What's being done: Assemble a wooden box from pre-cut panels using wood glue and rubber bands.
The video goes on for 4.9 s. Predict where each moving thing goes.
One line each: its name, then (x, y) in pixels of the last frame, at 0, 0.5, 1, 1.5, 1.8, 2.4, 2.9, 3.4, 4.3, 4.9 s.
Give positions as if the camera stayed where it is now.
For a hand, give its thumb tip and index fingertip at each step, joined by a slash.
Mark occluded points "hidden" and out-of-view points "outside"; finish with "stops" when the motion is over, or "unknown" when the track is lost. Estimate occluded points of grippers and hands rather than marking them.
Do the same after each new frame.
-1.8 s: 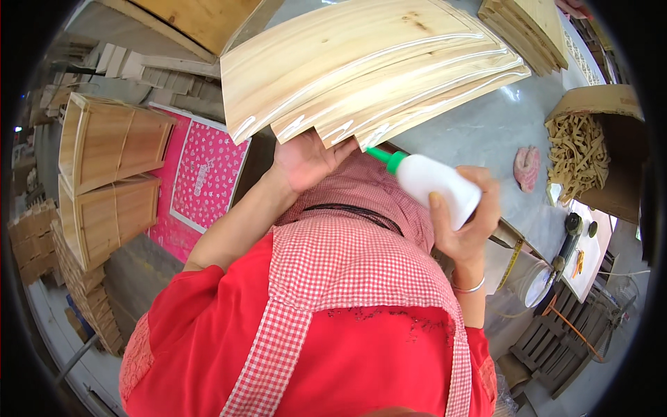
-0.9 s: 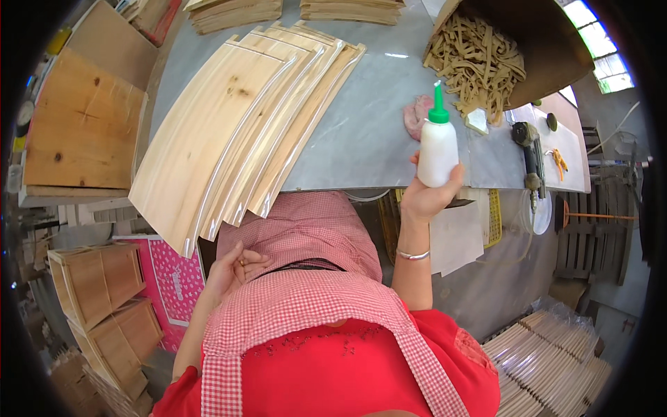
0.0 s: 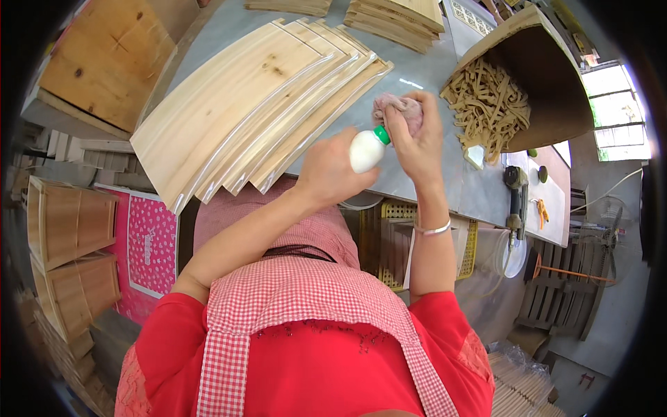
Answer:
white glue bottle with green nozzle: (367, 149) (375, 133) (382, 134) (393, 149) (384, 148) (477, 177) (477, 190) stops
pink rag: (399, 112) (410, 115) (440, 127) (455, 107) (449, 132) (430, 147) stops
tapered wooden panel: (219, 104) (219, 104) (219, 104) (219, 104) (219, 104) (219, 104) (220, 104) (208, 70) (148, 44) (169, 71)
tapered wooden panel: (266, 115) (266, 115) (266, 115) (266, 115) (266, 115) (266, 115) (266, 115) (285, 84) hidden (568, 68)
left hand: (374, 171)/(359, 148) (370, 143)/(360, 126) (383, 159)/(371, 138) (389, 168)/(376, 147) (386, 170)/(370, 149) (355, 181)/(368, 167) (148, 162)/(164, 153) (140, 138)/(162, 113) (96, 178)/(112, 139) (108, 147)/(128, 112)
right hand: (395, 106)/(403, 100) (398, 110)/(424, 102) (422, 130)/(427, 117) (439, 98)/(437, 92) (439, 128)/(448, 124) (466, 182)/(487, 182) (439, 161)/(456, 157) (196, 186)/(204, 133) (609, 117)/(616, 85) (347, 103)/(381, 59)

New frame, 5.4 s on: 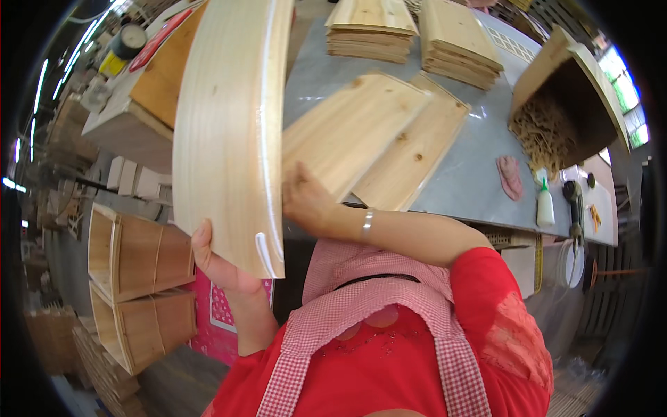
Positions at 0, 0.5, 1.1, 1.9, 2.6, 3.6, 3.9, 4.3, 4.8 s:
tapered wooden panel: (231, 130) (277, 124) (318, 137) (377, 139) (366, 135) (374, 135) stops
tapered wooden panel: (349, 133) (329, 117) stops
tapered wooden panel: (417, 151) (408, 143) (436, 162) stops
small square plywood board: hidden hidden hidden hidden hidden (514, 125) (458, 74) (445, 75) (442, 69)
left hand: (197, 225)/(211, 191) (229, 211)/(248, 175) (324, 202)/(302, 180) (386, 216)/(382, 208) (375, 205)/(368, 192) (377, 208)/(369, 195) (377, 211)/(373, 200) (377, 210)/(374, 204) (381, 214)/(379, 209)
right hand: (297, 209)/(294, 192) (378, 207)/(370, 177) (431, 229)/(412, 197) (425, 231)/(412, 197) (519, 166)/(526, 168) (551, 155)/(546, 141) (493, 85)/(487, 79) (476, 75)/(473, 72) (454, 66)/(461, 61)

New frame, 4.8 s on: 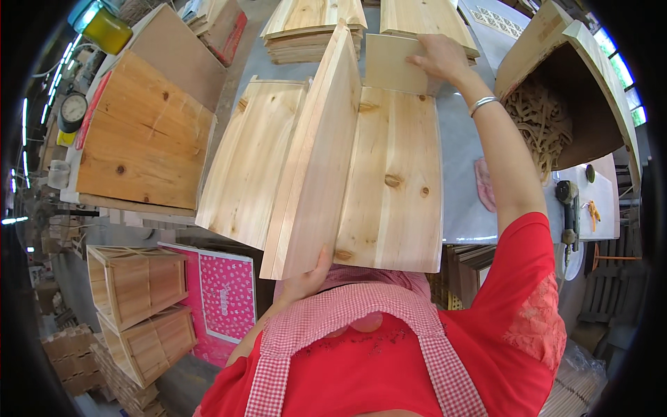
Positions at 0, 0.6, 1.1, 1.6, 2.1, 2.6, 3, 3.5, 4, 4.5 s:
tapered wooden panel: (316, 162) (319, 158) (316, 156) (322, 152) (325, 146) (325, 152) (325, 152) (324, 156) (330, 161) (340, 163)
tapered wooden panel: (604, 83) (604, 83) (604, 83) (604, 83) (604, 83) (612, 90) (610, 148) (499, 187) (475, 180) (474, 176)
left hand: (325, 249)/(324, 243) (327, 252)/(323, 243) (324, 251)/(322, 242) (327, 255)/(326, 247) (330, 246)/(327, 234) (278, 244)/(263, 194) (311, 62)/(305, 51) (365, 33)/(362, 30) (372, 35)/(372, 39) (365, 31)/(364, 35)
right hand: (413, 58)/(423, 49) (406, 56)/(418, 48) (402, 53)/(413, 44) (402, 55)/(415, 47) (398, 59)/(411, 41) (613, 85)/(601, 76) (556, 200)/(572, 192) (482, 257)/(498, 243) (461, 254)/(476, 240) (456, 261)/(466, 247)

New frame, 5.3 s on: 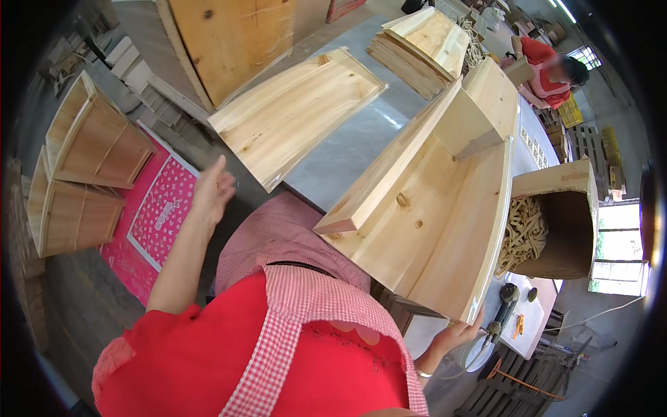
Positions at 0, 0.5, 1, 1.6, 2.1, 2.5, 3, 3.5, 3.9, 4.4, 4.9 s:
tapered wooden panel: (394, 167) (394, 167) (394, 167) (394, 167) (387, 157) (337, 218) stops
tapered wooden panel: (474, 229) (436, 295) (436, 295) (436, 295) (436, 295) (436, 295) (436, 295) (436, 295) (436, 295) (427, 283) hidden
tapered wooden panel: (297, 109) (315, 87) (501, 108) (482, 179) (461, 180) (440, 163) (430, 164) (432, 177) (425, 193) (429, 189) (427, 184)
left hand: (223, 158)/(221, 166) (282, 95)/(283, 87) (471, 226)/(495, 199) (374, 229)/(395, 162) (358, 231)/(389, 185) (343, 203)/(368, 171) (344, 200)/(366, 173) (348, 207)/(372, 176) (350, 202)/(377, 177) (348, 196)/(376, 174) (335, 210)/(359, 172)
right hand: (472, 309)/(480, 298) (500, 314)/(515, 299) (491, 265)/(521, 217) (481, 278)/(485, 243) (461, 277)/(466, 243) (451, 260)/(458, 233) (440, 262)/(454, 241) (464, 308)/(483, 294) (464, 309)/(489, 295) (397, 295)/(407, 287) (451, 311)/(479, 289)

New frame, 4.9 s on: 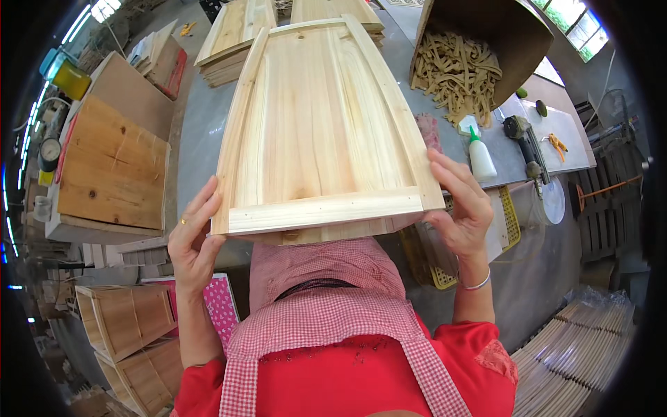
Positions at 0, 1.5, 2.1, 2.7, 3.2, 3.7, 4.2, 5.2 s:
tapered wooden panel: (318, 130) (324, 137) (320, 131) (321, 120) (294, 185) (294, 185) (294, 185) (303, 124)
tan rubber band: hidden hidden (467, 63) (463, 45) (278, 75) (292, 202) (347, 152) (319, 146)
left hand: (224, 235)/(217, 195) (252, 94)/(247, 81) (250, 101)/(249, 84) (258, 92)/(254, 83) (290, 85)/(306, 60) (194, 235)/(180, 243) (268, 254)/(270, 234) (421, 211)/(435, 194)
right hand: (420, 216)/(432, 167) (437, 107)/(437, 100) (463, 49)/(463, 51) (464, 38)/(471, 45) (275, 81)/(299, 59) (519, 189)/(517, 201) (423, 218)/(418, 206) (415, 95)/(422, 97)

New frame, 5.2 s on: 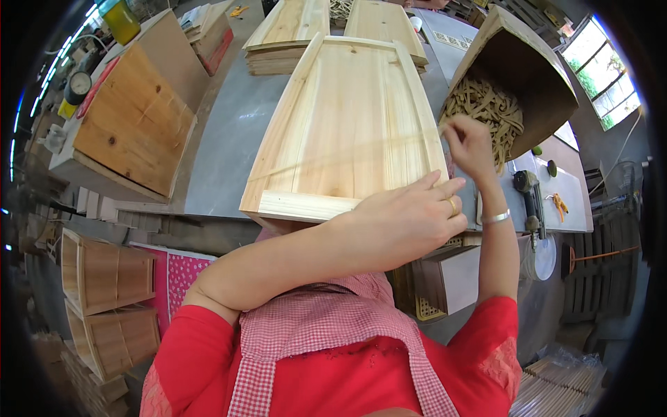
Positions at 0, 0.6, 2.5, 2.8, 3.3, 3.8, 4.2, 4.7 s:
tapered wooden panel: (349, 130) (329, 126) (355, 136) stops
tan rubber band: (349, 154) (360, 106) stops
tan rubber band: hidden hidden (477, 110) (437, 123) (311, 292) (304, 317) (307, 312) (328, 245)
left hand: (434, 233)/(449, 220) (374, 244)/(395, 212) (259, 216)/(260, 175) (316, 249)/(252, 144) (290, 281)/(295, 290) (268, 298)/(294, 275) (268, 360)/(257, 344) (233, 238)/(250, 223)
right hand: (445, 130)/(450, 133) (457, 146)/(457, 145) (480, 106)/(484, 108) (440, 129)/(444, 115) (323, 305)/(324, 304) (340, 298)/(336, 294) (362, 292)/(366, 289) (446, 246)/(448, 250)

